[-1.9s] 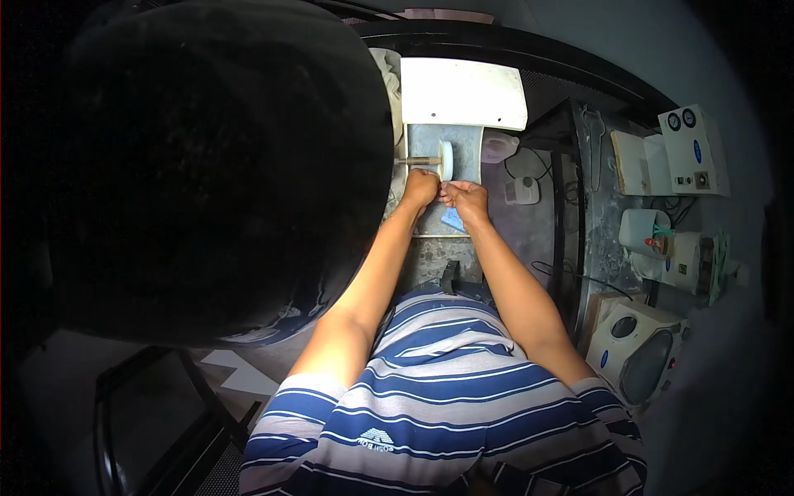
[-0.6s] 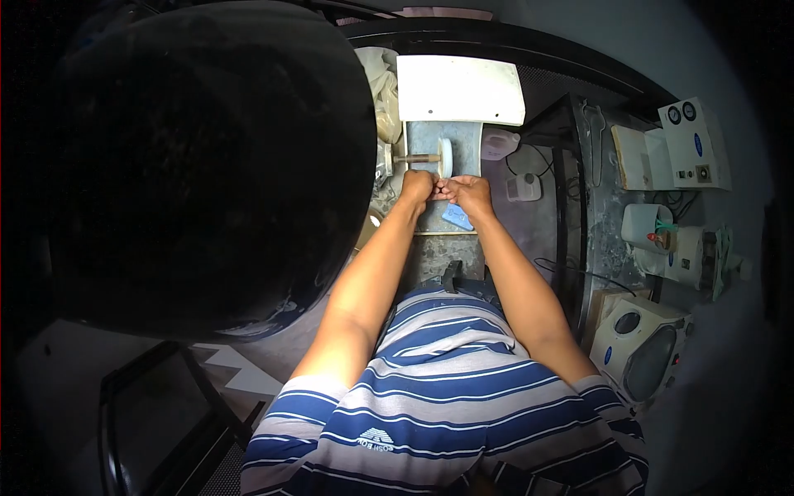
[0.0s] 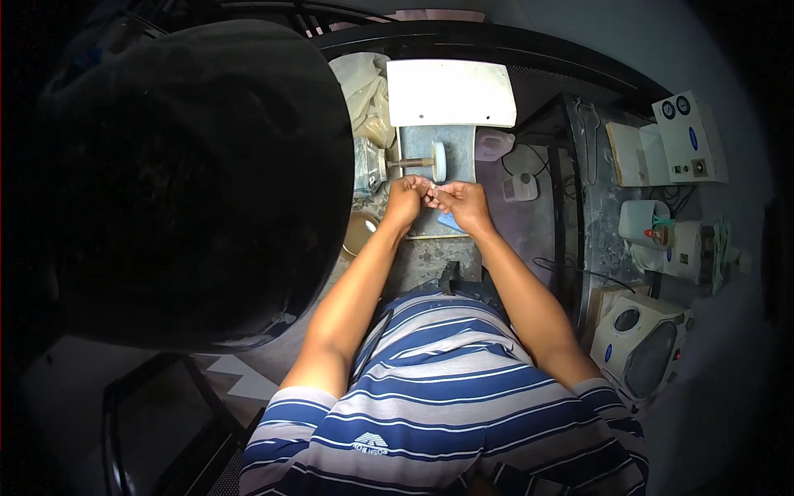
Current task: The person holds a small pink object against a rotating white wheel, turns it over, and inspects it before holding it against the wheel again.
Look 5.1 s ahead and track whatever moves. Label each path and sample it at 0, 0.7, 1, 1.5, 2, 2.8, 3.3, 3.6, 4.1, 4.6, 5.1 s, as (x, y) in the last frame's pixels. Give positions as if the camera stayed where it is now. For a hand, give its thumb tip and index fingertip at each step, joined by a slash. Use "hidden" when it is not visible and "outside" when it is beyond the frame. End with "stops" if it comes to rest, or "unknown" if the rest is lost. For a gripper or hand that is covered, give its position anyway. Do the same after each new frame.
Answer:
small pink denture piece: (433, 186) (446, 213) (447, 215) (445, 215) (444, 204) (441, 186) (439, 185) (438, 188) stops
left hand: (426, 181)/(433, 186) (436, 213)/(444, 212) (435, 217)/(442, 215) (443, 211)/(443, 214) (441, 208)/(439, 202) (436, 183)/(439, 184) (434, 182)/(437, 183) (430, 189)/(432, 188) stops
right hand: (435, 192)/(435, 195) (458, 226)/(457, 220) (460, 229)/(458, 222) (454, 216)/(451, 211) (449, 204)/(448, 202) (446, 183)/(442, 183) (443, 184)/(441, 183) (441, 189)/(439, 189) stops

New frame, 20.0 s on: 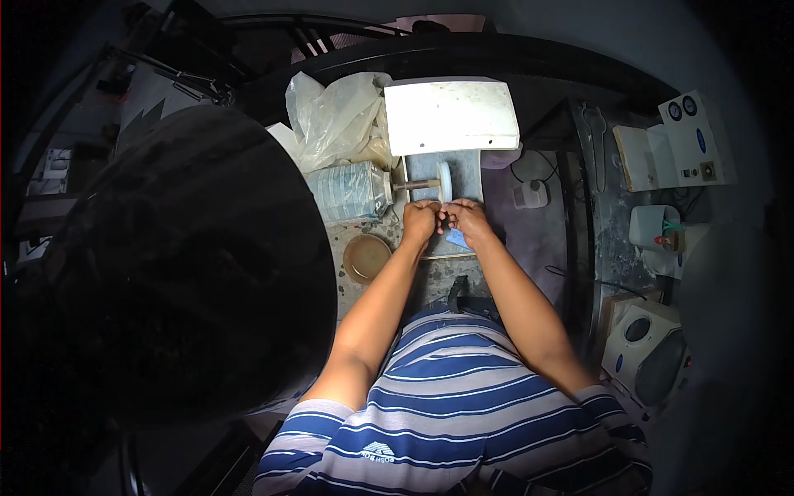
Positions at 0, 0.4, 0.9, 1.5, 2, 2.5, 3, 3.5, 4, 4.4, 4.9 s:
small pink denture piece: (443, 205) (443, 205) (443, 205) (442, 206) (443, 206) (444, 206) (443, 207) (445, 205) (438, 215) (449, 266) (446, 332)
left hand: (438, 203)/(444, 209) (439, 203)/(444, 209) (438, 204)/(444, 209) (436, 204)/(442, 208) (437, 207)/(443, 211) (439, 204)/(446, 207) (438, 205)/(445, 208) (439, 206)/(447, 208) (432, 219)/(440, 219) (437, 270)/(444, 265) (434, 336)/(443, 329)
right hand: (444, 205)/(448, 205) (445, 205)/(448, 206) (445, 206)/(450, 207) (442, 206)/(448, 208) (441, 205)/(446, 209) (442, 203)/(446, 207) (442, 205)/(445, 208) (444, 205)/(446, 207) (442, 216)/(441, 218) (458, 270)/(461, 266) (455, 335)/(456, 334)

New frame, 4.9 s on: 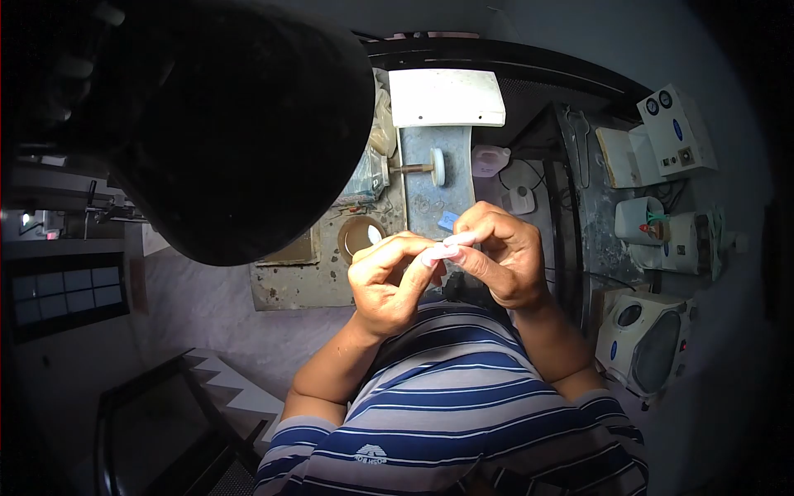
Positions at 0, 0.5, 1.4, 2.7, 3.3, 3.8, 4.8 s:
small pink denture piece: (448, 250) (445, 264) (442, 259) (459, 235) (452, 215) (443, 195) (441, 189)
left hand: (436, 255)/(445, 248) (430, 265)/(442, 263) (428, 253)/(435, 250) (437, 248)/(438, 233) (447, 221)/(450, 209) (436, 193)/(438, 192) (436, 188)/(433, 188)
right hand: (456, 253)/(457, 251) (459, 272)/(462, 268) (449, 265)/(470, 270) (475, 248)/(485, 246) (464, 224)/(464, 207) (453, 196)/(452, 193) (454, 186)/(451, 188)

